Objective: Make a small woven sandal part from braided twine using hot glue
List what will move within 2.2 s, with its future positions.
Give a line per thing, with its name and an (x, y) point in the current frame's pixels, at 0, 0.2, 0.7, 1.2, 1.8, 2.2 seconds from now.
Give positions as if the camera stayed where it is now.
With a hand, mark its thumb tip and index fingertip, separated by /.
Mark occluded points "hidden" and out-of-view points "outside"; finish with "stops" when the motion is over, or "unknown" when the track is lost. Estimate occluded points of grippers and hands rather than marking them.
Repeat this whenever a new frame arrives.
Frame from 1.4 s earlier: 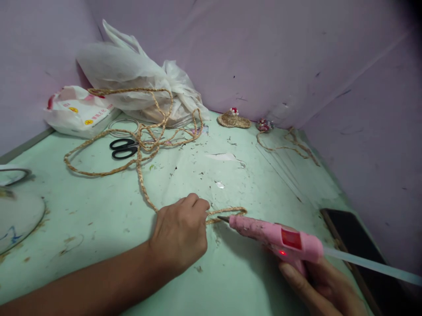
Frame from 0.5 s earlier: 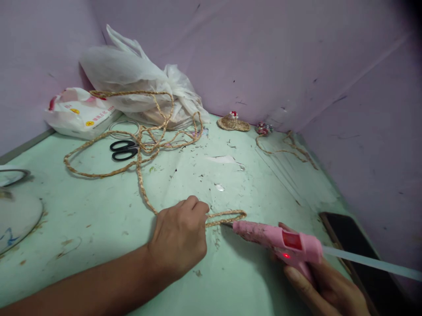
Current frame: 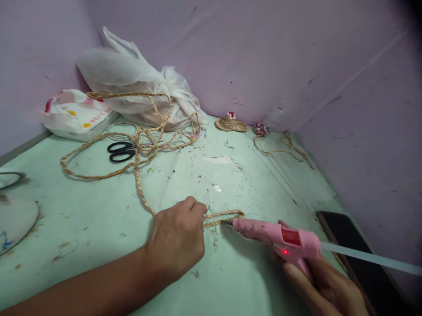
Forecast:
pink hot glue gun: (281, 240) (281, 240) (280, 241) (290, 240) (296, 241) (303, 244)

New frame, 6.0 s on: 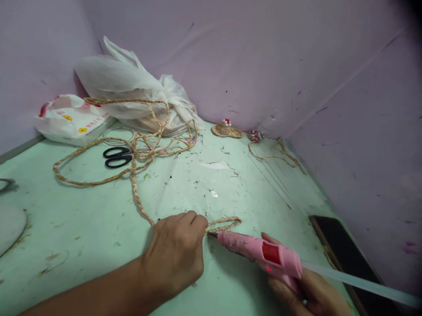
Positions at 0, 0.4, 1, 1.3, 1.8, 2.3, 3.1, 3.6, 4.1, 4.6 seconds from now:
pink hot glue gun: hidden (291, 226) (271, 175) (273, 180) stops
long braided twine: (215, 226) (214, 226) (213, 225) (215, 225) (219, 224) (219, 225) (218, 225) (220, 223) (221, 221) (222, 224)
left hand: (193, 231)/(201, 236) (191, 232)/(201, 234) (191, 229)/(200, 232) (199, 224)/(201, 231) (204, 230)/(205, 229) (202, 225)/(201, 227) (201, 226)/(204, 225) (203, 220)/(202, 226) (200, 216)/(200, 224) (207, 224)/(207, 230)

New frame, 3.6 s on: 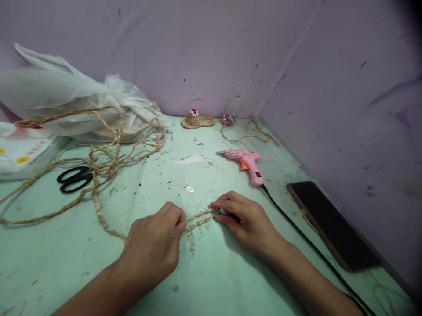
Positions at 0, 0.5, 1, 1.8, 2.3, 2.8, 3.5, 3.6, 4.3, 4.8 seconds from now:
long braided twine: (198, 219) (199, 216) (199, 219) (202, 226) (201, 229) (200, 229) (198, 230) (198, 229) (202, 229) (207, 228)
left hand: (178, 221)/(180, 227) (176, 217)/(180, 226) (180, 225)/(184, 231) (181, 238)/(188, 240) (180, 239)/(186, 243) (175, 235)/(180, 240) (176, 236)/(174, 233) (180, 231)/(181, 231) (192, 230)/(195, 237) (193, 229)/(196, 236)
right hand: (218, 214)/(209, 206) (218, 215)/(209, 207) (221, 214)/(210, 211) (226, 217)/(214, 218) (226, 226)/(218, 229) (224, 225)/(219, 221) (226, 217)/(219, 212) (220, 224)/(212, 219) (215, 226)/(208, 228) (224, 229)/(214, 228)

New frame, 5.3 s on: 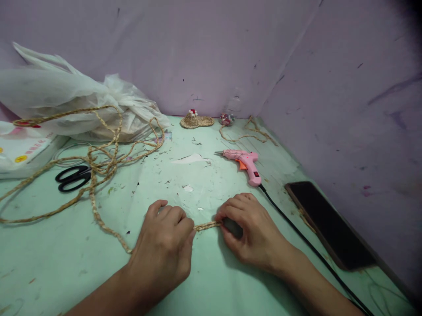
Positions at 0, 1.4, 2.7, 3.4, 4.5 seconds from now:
long braided twine: (206, 226) (202, 227) (196, 230) (197, 228) (202, 228)
left hand: (191, 228)/(194, 235) (190, 228)/(193, 237) (181, 231)/(187, 238) stops
right hand: (227, 228)/(216, 226) (218, 228)/(210, 230) (211, 229)/(206, 230) (216, 228)/(206, 198) (229, 225)/(223, 228)

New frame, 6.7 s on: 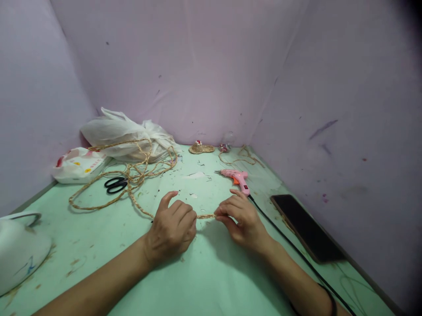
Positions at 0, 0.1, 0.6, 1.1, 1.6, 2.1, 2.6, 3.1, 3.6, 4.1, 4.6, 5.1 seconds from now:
long braided twine: (205, 217) (205, 218) (205, 219) (203, 220) (201, 220) (202, 220) (204, 220) (204, 223) (202, 221) (201, 216) (194, 220) (187, 211)
left hand: (194, 218)/(196, 222) (194, 219)/(196, 222) (197, 221)/(199, 224) (199, 223)/(200, 224) (195, 227)/(204, 215) (192, 213)/(197, 204) (198, 221)/(208, 216) (198, 223)/(204, 227) (197, 220)/(201, 226) (185, 213)/(192, 219) (178, 208)/(184, 215) (171, 202)/(176, 208)
right hand: (221, 213)/(217, 219) (221, 214)/(217, 219) (210, 218)/(209, 218) (206, 226)/(202, 218) (208, 218)/(207, 220) (209, 219)/(208, 223) (208, 219)/(208, 223) (209, 223)/(206, 228) (203, 236)/(202, 221) (217, 218)/(214, 211) (209, 230)/(212, 237) (221, 219)/(238, 235)

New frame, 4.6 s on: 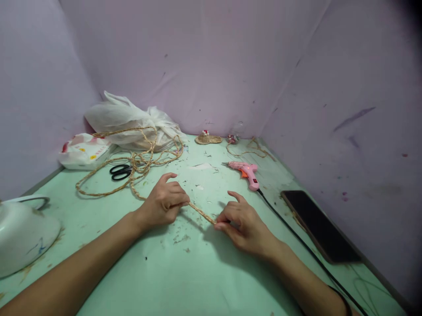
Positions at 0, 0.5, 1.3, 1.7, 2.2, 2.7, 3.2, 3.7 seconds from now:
long braided twine: (200, 212) (193, 203) (193, 200) (186, 186) (183, 180) (183, 179) (180, 176) (181, 180)
small woven sandal with flowers: (208, 139) (208, 139) (208, 139) (208, 139) (208, 139) (205, 141) (205, 158) (202, 188)
left hand: (184, 199)/(189, 207) (176, 193)/(181, 199) (178, 193)/(182, 199) (173, 187)/(177, 194) (171, 183)/(175, 189) (170, 183)/(176, 189) (167, 181)/(171, 186) (172, 187)/(170, 197)
right hand: (216, 222)/(219, 229) (229, 212)/(248, 230) (217, 216)/(228, 231) (226, 178)/(227, 185) (215, 137)/(216, 134) (211, 134)/(214, 134) (212, 167)/(215, 170) (211, 196)/(214, 197)

